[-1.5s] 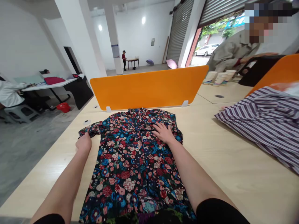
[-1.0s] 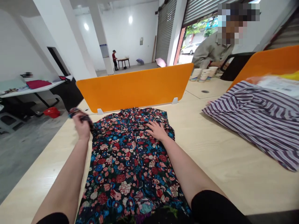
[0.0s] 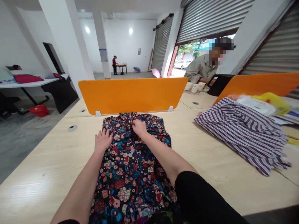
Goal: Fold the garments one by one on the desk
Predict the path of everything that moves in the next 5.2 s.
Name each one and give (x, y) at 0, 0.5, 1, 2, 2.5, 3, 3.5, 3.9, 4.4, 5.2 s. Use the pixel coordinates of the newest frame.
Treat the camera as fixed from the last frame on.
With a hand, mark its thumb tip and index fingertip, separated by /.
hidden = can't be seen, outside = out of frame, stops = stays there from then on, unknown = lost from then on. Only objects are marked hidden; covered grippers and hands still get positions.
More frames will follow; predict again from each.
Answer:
dark floral shirt: (132, 161) (135, 161) (136, 162) (130, 157) (132, 158) (130, 158) (132, 157) (132, 159) (135, 166) (136, 167)
left hand: (112, 134)/(108, 129) (112, 134)/(108, 129) (111, 134)/(107, 129) (111, 129)/(111, 125) (117, 125)/(114, 121) (119, 144)/(118, 135) (119, 143)/(116, 134) (112, 176)/(114, 161) outside/(124, 208) outside
right hand: (135, 123)/(134, 123) (153, 127)/(151, 127) (162, 132)/(160, 133) (147, 130)/(146, 127) (150, 128)/(153, 123) (150, 127)/(153, 121) (167, 146)/(169, 138) (180, 173)/(177, 159) (208, 211)/(198, 194) outside

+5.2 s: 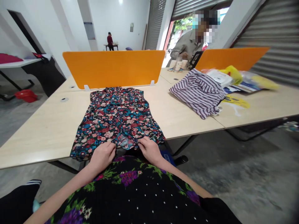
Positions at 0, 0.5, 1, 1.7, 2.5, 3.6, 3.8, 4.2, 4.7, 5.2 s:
dark floral shirt: (118, 121) (117, 121) (117, 121) (118, 122) (119, 125) (117, 103) (118, 105) (116, 106) (118, 124) (120, 125)
left hand: (115, 148)/(115, 150) (110, 148)/(110, 149) (109, 140)/(106, 144) (68, 154)/(66, 159) (78, 158)/(78, 150) (84, 86)/(87, 89) unknown
right hand: (139, 143)/(137, 144) (141, 139)/(139, 140) (138, 141)/(137, 139) (164, 143)/(165, 141) (172, 135)/(168, 132) (147, 80)/(148, 83) (146, 93)/(148, 95) (147, 109)/(145, 109) (149, 104)/(151, 106) (151, 99)/(151, 100)

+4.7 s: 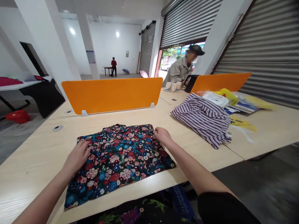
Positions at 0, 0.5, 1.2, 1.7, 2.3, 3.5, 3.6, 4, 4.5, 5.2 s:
dark floral shirt: (120, 159) (121, 157) (120, 157) (120, 158) (119, 156) (116, 154) (110, 155) (100, 165) (96, 173) (93, 188)
left hand: (92, 149)/(91, 145) (104, 144)/(102, 135) (108, 144)/(107, 136) (99, 143)/(97, 136) (101, 141)/(97, 134) (125, 147)/(125, 148) (123, 154)/(123, 149) (109, 188)/(113, 180) (78, 183)/(81, 185) (51, 195)/(49, 189)
right hand: (153, 132)/(156, 134) (154, 125)/(154, 125) (145, 138)/(148, 132) (129, 137)/(131, 131) (119, 144)/(119, 136) (148, 143)/(145, 135) (134, 139)/(131, 130) (95, 150)/(92, 143) (104, 163)/(105, 151) (104, 152)/(102, 154)

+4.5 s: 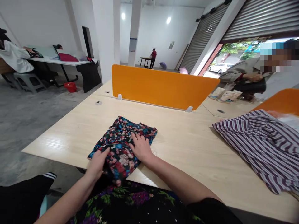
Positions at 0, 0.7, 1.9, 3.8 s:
dark floral shirt: (122, 147) (119, 157) (119, 152) hidden
left hand: (112, 147)/(112, 150) (95, 146)/(93, 142) (85, 163)/(77, 169) (131, 130)/(129, 130)
right hand: (130, 142)/(132, 133) (132, 133)/(129, 134) (138, 143)/(140, 137) (193, 150)/(189, 148)

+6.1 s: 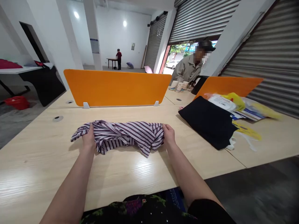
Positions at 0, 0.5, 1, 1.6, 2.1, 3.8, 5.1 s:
purple and white striped shirt: (124, 135) (121, 138) (126, 139) (121, 136) (129, 141) (115, 156) (125, 142)
left hand: (90, 125)/(90, 126) (94, 130)/(91, 130) (97, 126)/(96, 129) (83, 105)/(82, 103) (105, 145)/(104, 143) (96, 137)/(93, 132) (105, 124)/(100, 120)
right hand: (162, 125)/(160, 128) (150, 130)/(148, 132) (149, 136)/(149, 131) (157, 127)/(153, 126) (147, 138)/(148, 136) (124, 137)/(122, 131) (131, 121)/(134, 117)

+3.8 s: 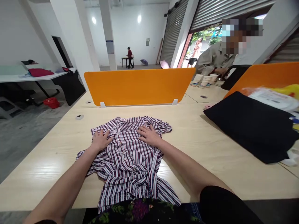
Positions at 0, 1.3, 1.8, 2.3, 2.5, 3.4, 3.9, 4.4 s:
purple and white striped shirt: (130, 156) (138, 143) (138, 142) (138, 139) (139, 141) (137, 152) (138, 160) (138, 158)
left hand: (111, 135)/(109, 130) (120, 123)/(115, 119) (121, 139)/(114, 140) (76, 135)/(76, 133) (102, 156)/(98, 153) (86, 186)/(85, 178) outside (98, 206)/(105, 204)
right hand: (139, 137)/(136, 130) (146, 120)/(149, 116) (148, 141)/(148, 133) (157, 133)/(156, 127) (160, 142)/(159, 137) (174, 177)/(169, 175) (217, 197)/(222, 207) (198, 210)/(191, 209)

